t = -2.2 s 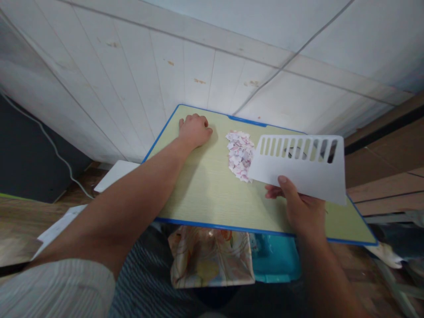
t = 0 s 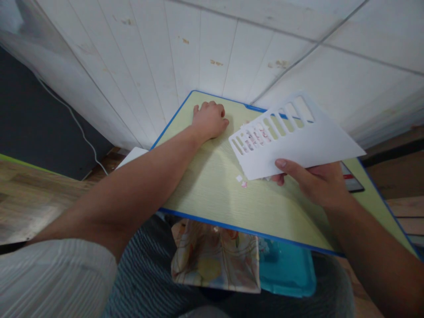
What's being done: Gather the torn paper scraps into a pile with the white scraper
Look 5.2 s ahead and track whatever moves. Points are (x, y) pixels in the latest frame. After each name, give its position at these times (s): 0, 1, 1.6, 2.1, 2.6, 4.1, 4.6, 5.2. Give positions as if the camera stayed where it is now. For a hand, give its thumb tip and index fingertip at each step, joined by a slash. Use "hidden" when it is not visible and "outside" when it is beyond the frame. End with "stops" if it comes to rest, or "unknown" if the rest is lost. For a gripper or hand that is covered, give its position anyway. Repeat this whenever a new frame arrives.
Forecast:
white slotted plastic scraper: (293, 140) (271, 159) (259, 168) (306, 128) (288, 141) (278, 182) (289, 143) (278, 178)
small pink paper scrap: (243, 184) (243, 184) (243, 184) (243, 184) (243, 184) hidden (254, 190) (281, 240)
left hand: (226, 122)/(226, 118) (226, 119)/(223, 119) (231, 122)/(226, 117) (227, 121)/(226, 116) (227, 122)/(227, 115) (240, 121)/(229, 113) (236, 119)/(227, 115) (231, 120)/(225, 116)
right hand: (272, 158)/(282, 177) (257, 182)/(268, 193) (251, 198)/(260, 205) (274, 151)/(283, 163) (265, 162)/(274, 175) (285, 201)/(290, 202) (274, 170)/(282, 176) (287, 203)/(290, 199)

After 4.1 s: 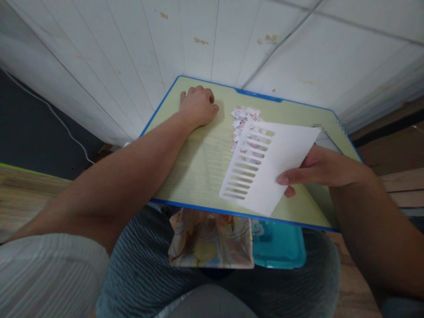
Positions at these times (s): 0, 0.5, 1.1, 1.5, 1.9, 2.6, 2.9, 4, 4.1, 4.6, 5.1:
white slotted plastic scraper: (267, 166) (277, 124) (268, 161) (267, 170) (302, 103) (275, 134) (273, 146) (267, 151) (266, 146) (281, 121) (278, 114)
small pink paper scrap: hidden (243, 175) (270, 220) hidden hidden hidden hidden hidden hidden hidden hidden
small white paper scrap: (229, 165) (229, 165) (229, 165) (229, 165) (229, 165) (251, 184) (261, 203) (271, 304) stops
left hand: (230, 107)/(219, 99) (226, 105)/(217, 101) (221, 106)/(215, 103) (224, 106)/(213, 104) (216, 107)/(214, 104) (217, 109)/(216, 102) (218, 108)/(216, 103) (216, 109)/(216, 102) (217, 110)/(216, 101) stops
right hand: (273, 183)/(280, 184) (263, 154)/(272, 160) (275, 185)/(280, 182) (279, 188)/(280, 188) (272, 135)/(281, 146) (271, 160)/(278, 164) (276, 173)/(279, 175) (274, 169)/(275, 172) (273, 165)/(273, 168) (274, 145)/(277, 149) (264, 140)/(269, 155)

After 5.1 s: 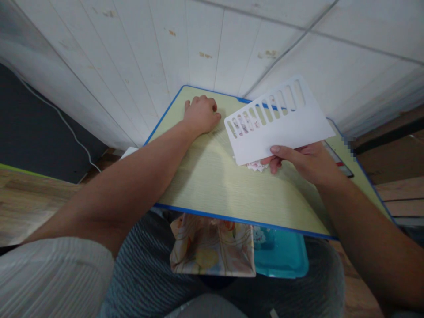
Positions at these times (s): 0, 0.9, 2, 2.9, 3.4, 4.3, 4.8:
white slotted plastic scraper: (278, 124) (258, 145) (246, 165) (292, 113) (273, 126) (270, 131) (260, 159)
left hand: (222, 118)/(220, 109) (216, 116)/(216, 113) (216, 117)/(217, 113) (216, 109)/(218, 109) (216, 113)/(219, 111) stops
right hand: (265, 149)/(270, 162) (254, 170)/(259, 175) (251, 186)/(254, 188) (268, 135)/(275, 150) (254, 146)/(265, 163) (259, 158)/(267, 163) (262, 178)/(268, 176)

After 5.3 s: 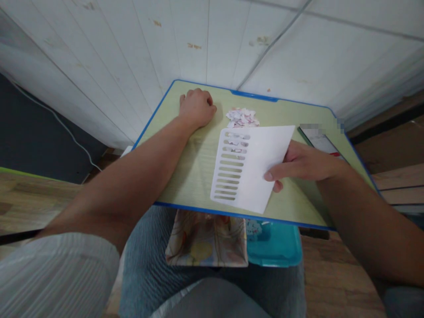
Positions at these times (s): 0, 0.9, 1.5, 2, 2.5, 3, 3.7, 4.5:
white slotted plastic scraper: (250, 167) (271, 113) (262, 117) (263, 121) (263, 146) (256, 172) (261, 130) (269, 119)
right hand: (261, 184)/(264, 181) (251, 137)/(264, 158) (243, 142)/(258, 164) (245, 147)/(263, 164) (261, 168)/(271, 166) (268, 188)/(271, 183) (262, 152)/(269, 155) (249, 142)/(266, 156)

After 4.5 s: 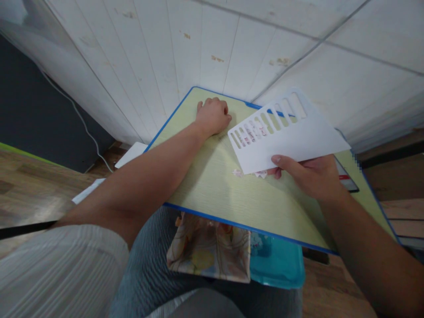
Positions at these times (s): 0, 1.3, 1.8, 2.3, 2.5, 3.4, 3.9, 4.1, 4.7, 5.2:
white slotted plastic scraper: (286, 135) (285, 136) (283, 139) (289, 134) (280, 141) (274, 145) (270, 146) (268, 148) (257, 164) (293, 134)
right hand: (264, 155)/(278, 170) (264, 155)/(277, 169) (263, 158)/(277, 174) (267, 159)/(275, 173) (261, 161)/(272, 175) (259, 166)/(269, 179) (256, 168)/(267, 182) (254, 173)/(266, 184) (251, 195)/(259, 199) (267, 155)/(280, 168)

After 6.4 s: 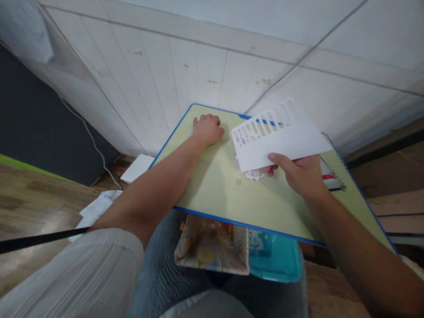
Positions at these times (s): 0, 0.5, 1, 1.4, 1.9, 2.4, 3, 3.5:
white slotted plastic scraper: (280, 138) (289, 173) (279, 170) (284, 179) (281, 178) (285, 179) (281, 190) (278, 192)
left hand: (220, 130)/(219, 127) (217, 141)/(218, 135) (208, 153)/(208, 145) (208, 154)/(209, 147) (208, 155)/(208, 147) (209, 154)/(209, 148) (211, 154)/(210, 147) (214, 152)/(209, 140)
right hand: (263, 155)/(271, 166) (276, 183)/(275, 182) (267, 184)/(268, 182) (271, 189)/(271, 192) (269, 189)/(269, 191) (270, 192)/(271, 193) (267, 203)/(268, 210) (268, 208)/(273, 208)

